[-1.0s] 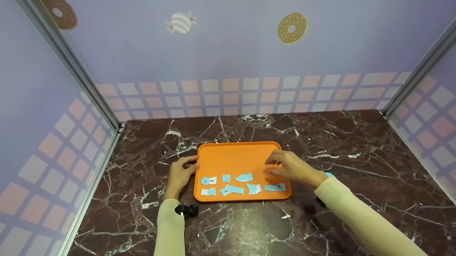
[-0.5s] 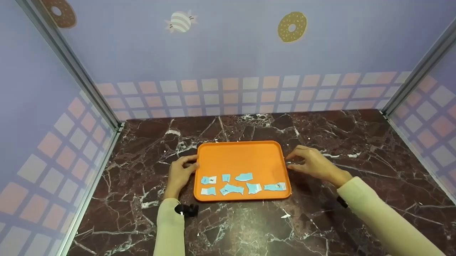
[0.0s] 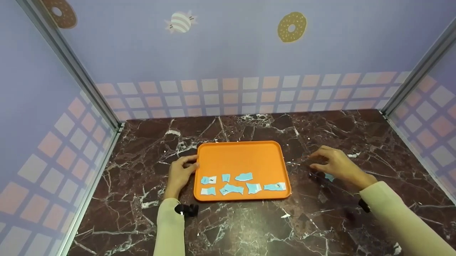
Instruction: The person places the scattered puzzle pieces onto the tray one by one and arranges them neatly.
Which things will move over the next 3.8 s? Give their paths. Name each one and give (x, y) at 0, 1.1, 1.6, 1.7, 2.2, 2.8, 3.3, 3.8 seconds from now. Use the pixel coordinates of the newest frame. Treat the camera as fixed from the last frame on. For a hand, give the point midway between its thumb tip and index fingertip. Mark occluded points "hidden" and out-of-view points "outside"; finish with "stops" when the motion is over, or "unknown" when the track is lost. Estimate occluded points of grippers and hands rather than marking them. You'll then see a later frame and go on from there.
small light blue puzzle piece: (329, 177) (328, 174) (328, 174) (328, 174) (325, 173) (308, 167) (290, 165) (277, 167)
right hand: (307, 159) (326, 173) (328, 172) (328, 172) (326, 173) (310, 166) (292, 164) (279, 165)

